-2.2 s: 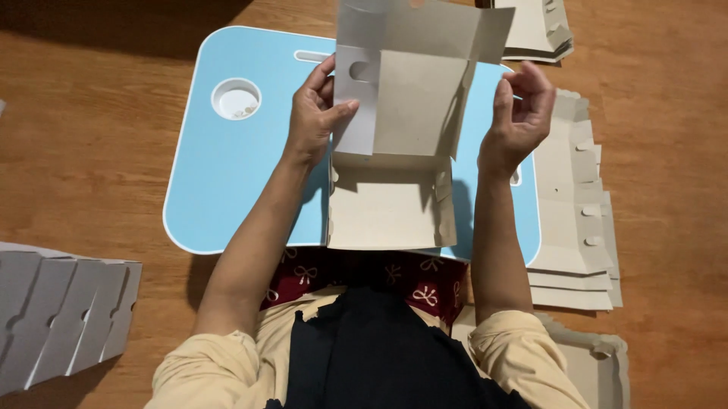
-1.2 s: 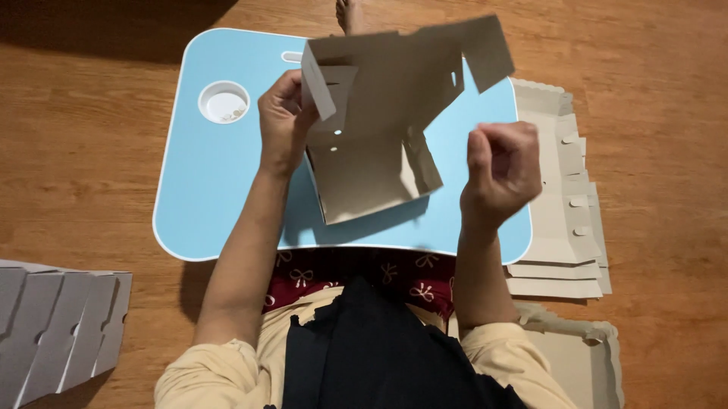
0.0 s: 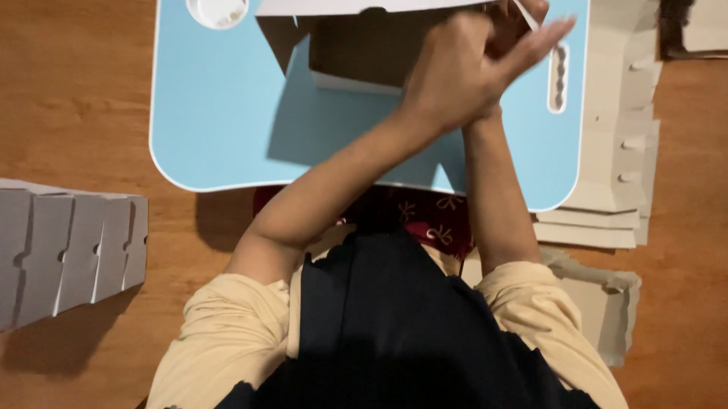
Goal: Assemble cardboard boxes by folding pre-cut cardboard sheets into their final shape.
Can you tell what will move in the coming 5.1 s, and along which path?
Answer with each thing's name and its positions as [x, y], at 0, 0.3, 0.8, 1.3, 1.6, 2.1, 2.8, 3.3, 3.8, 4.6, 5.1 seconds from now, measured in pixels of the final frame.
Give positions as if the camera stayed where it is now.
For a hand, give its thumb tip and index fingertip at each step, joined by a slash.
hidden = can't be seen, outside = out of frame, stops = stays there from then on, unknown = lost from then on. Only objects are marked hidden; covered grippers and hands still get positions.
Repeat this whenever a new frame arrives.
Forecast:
white cardboard box with hinged lid: [370, 40] [343, 40] [431, 42] [333, 33] [342, 24] [353, 10] [352, 0] [352, 4] [347, 5] [346, 9] [391, 37]
left hand: [552, 39]/[489, 68] [480, 17]/[444, 41] [429, 22]/[433, 3] [410, 22]/[426, 18] [413, 18]/[432, 6] [408, 28]/[416, 24] [422, 25]/[414, 31] [417, 25]/[413, 22] [414, 25]/[416, 18] [423, 59]/[434, 18] [344, 93]/[328, 85]
right hand: [531, 4]/[519, 29] [483, 12]/outside [465, 18]/[476, 10] [460, 25]/[446, 22] [455, 16]/[449, 30] [439, 22]/[435, 23] [445, 16]/[442, 31] [431, 24]/[432, 18] [446, 30]/[455, 38] [441, 34]/[444, 17] [506, 9]/[502, 9]

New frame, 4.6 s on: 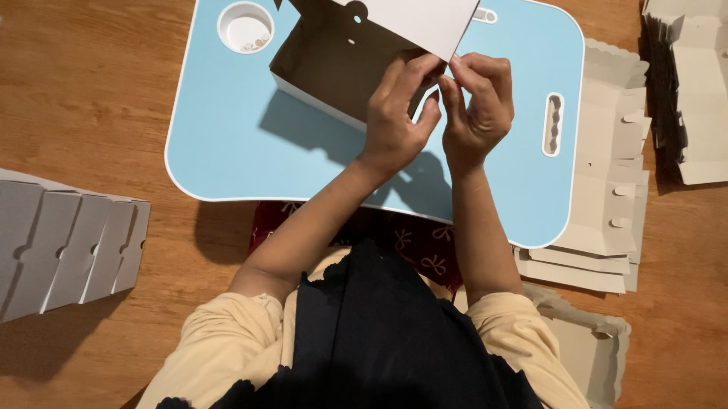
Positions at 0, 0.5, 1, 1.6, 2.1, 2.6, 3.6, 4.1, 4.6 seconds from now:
white cardboard box with hinged lid: [366, 48] [403, 74] [420, 74] [465, 70] [463, 67] [451, 65] [440, 74] [441, 70] [444, 66]
left hand: [430, 95]/[442, 62] [357, 119]/[345, 110] [394, 87]/[357, 12] [385, 90]/[384, 40] [385, 74]/[368, 31] [399, 120]/[376, 60] [378, 86]/[381, 69] [374, 86]/[376, 84] [386, 80]/[386, 79]
right hand: [447, 76]/[451, 62] [504, 60]/[501, 60] [497, 73]/[493, 84] [414, 80]/[415, 71] [397, 85]/[403, 71] [422, 98]/[407, 82] [427, 84]/[425, 89] [411, 89]/[414, 94] [409, 88]/[407, 88]

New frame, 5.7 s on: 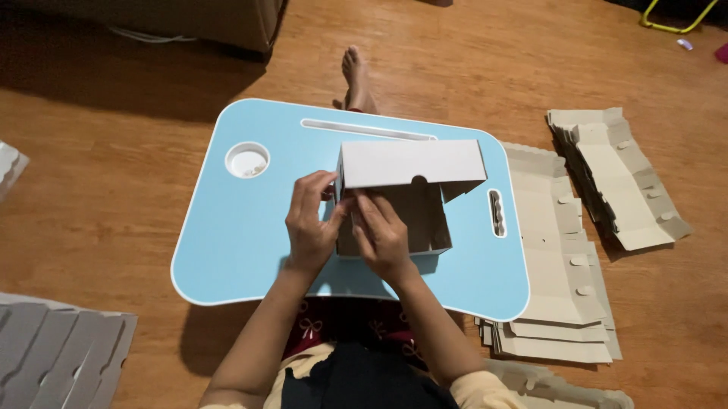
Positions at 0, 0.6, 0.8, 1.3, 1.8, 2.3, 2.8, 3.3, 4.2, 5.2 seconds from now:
white cardboard box with hinged lid: [400, 193] [392, 193] [386, 171] [393, 157] [395, 171] [391, 174] [390, 180] [391, 178] [389, 174] [390, 167]
left hand: [351, 195]/[334, 174] [346, 181]/[340, 141] [334, 155]/[336, 124] [334, 147]/[336, 124] [332, 145]/[338, 128] [335, 161]/[351, 137] [316, 158]/[357, 137] [319, 157]/[357, 136] [343, 146]/[354, 123] [384, 199]/[386, 163]
right hand: [358, 218]/[356, 193] [441, 216]/[452, 172] [424, 184]/[431, 152] [447, 156]/[432, 154] [447, 159]/[437, 162] [436, 167]/[439, 135] [447, 167]/[433, 146] [433, 164]/[436, 142] [429, 163]/[437, 139] [389, 179]/[399, 155]

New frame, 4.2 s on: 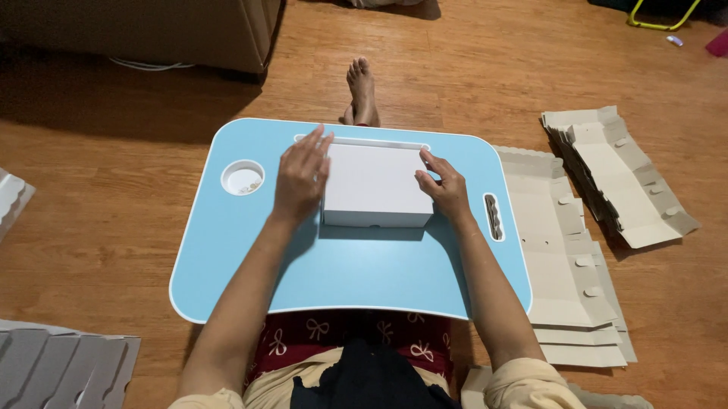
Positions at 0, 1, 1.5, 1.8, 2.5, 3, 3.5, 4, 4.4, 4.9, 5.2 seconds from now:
white cardboard box with hinged lid: [377, 185] [377, 178] [377, 172] [374, 167] [358, 161] [295, 177] [111, 278] outside outside outside hidden
left hand: [328, 160]/[337, 136] [374, 210]/[374, 174] [366, 199]/[348, 150] [358, 193]/[321, 147] [341, 184]/[309, 150] [278, 202]/[243, 178] [102, 320]/[25, 321] outside outside [106, 310]/[82, 283] [241, 259]/[223, 234]
right hand: [417, 172]/[423, 149] [377, 190]/[386, 166] [417, 173]/[422, 152] [405, 183]/[430, 144] [402, 188]/[411, 160] [346, 198]/[352, 168] [199, 268]/[194, 234] outside outside [185, 282]/[168, 257] [246, 250]/[244, 222]

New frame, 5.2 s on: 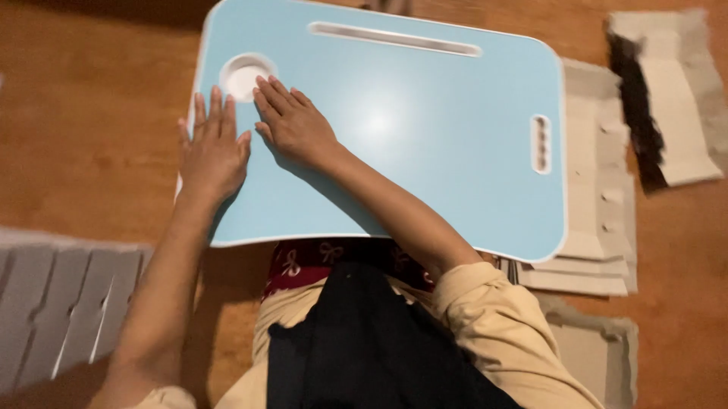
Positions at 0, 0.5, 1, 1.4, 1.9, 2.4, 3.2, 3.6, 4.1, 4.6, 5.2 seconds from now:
flat pre-cut cardboard sheet: [589, 165] [589, 165] [589, 165] [589, 165] [570, 222] [574, 218] [586, 194] [561, 214] [585, 201] [587, 203] [564, 191]
left hand: [248, 134]/[227, 101] [382, 129]/[371, 93] [436, 158]/[434, 117] [442, 155]/[442, 116] stops
right hand: [254, 126]/[252, 92] [385, 111]/[396, 81] [524, 191]/[537, 181] [510, 247]/[508, 245] [519, 261]/[518, 258] [523, 273]/[514, 277] [625, 228]/[627, 225] [567, 259]/[563, 242] [586, 261]/[608, 242] [600, 268]/[607, 266] [566, 248]/[559, 253]

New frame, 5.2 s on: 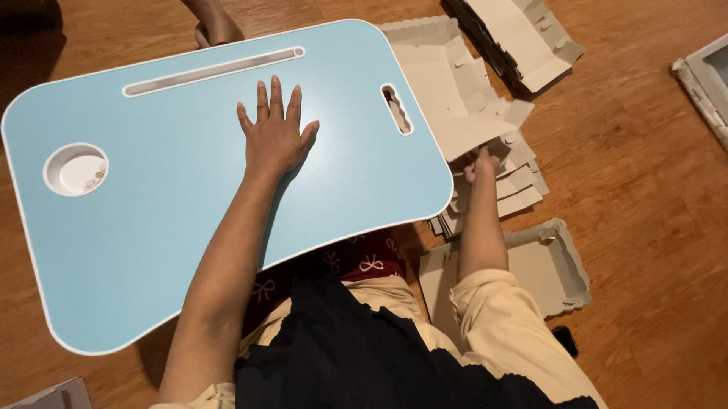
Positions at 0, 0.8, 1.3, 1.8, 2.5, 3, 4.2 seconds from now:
flat pre-cut cardboard sheet: [449, 97] [450, 99] [472, 83] [498, 5] [252, 116] [230, 120] [256, 138]
left hand: [318, 121]/[296, 92] [319, 120]/[299, 91] [314, 120]/[295, 86] [305, 114]/[297, 91] [120, 83]/[140, 54] [139, 121]/[85, 78] [284, 278]/[227, 219]
right hand: [484, 144]/[482, 151] [471, 144]/[451, 148] [514, 104]/[509, 89] [508, 52]/[524, 26] [286, 228]/[280, 226] [275, 175]/[255, 149] [330, 264]/[303, 197]

